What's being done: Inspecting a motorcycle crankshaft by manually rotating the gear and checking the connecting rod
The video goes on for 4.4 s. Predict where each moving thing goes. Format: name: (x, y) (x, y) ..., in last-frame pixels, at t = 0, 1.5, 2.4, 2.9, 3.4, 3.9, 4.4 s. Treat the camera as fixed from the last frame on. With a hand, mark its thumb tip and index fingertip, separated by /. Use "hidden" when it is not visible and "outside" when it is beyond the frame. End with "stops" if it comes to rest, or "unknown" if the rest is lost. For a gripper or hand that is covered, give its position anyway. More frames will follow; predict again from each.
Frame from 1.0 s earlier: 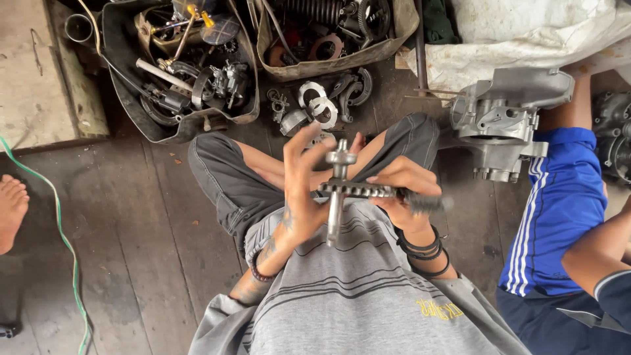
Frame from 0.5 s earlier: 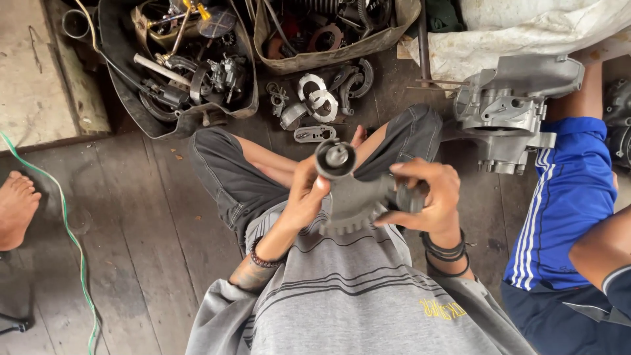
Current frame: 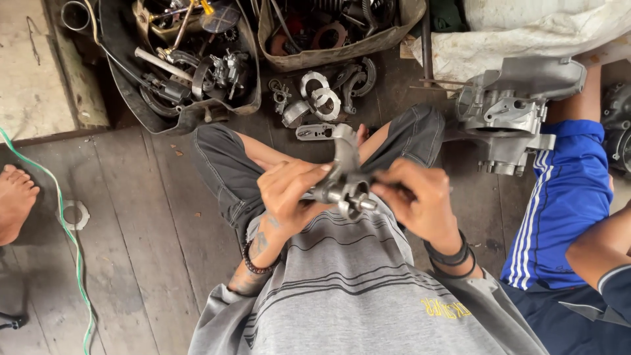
left hand: (346, 193)/(331, 167) (338, 196)/(329, 179) (322, 184)/(298, 170) (332, 184)/(305, 169) (342, 184)/(315, 169) (359, 194)/(336, 177) (358, 191)/(334, 176)
right hand: (372, 181)/(378, 179) (364, 164)/(371, 167) (353, 171)/(364, 178) (364, 170)/(371, 180) (367, 160)/(371, 168) (379, 142)/(385, 155) (375, 149)/(384, 159)

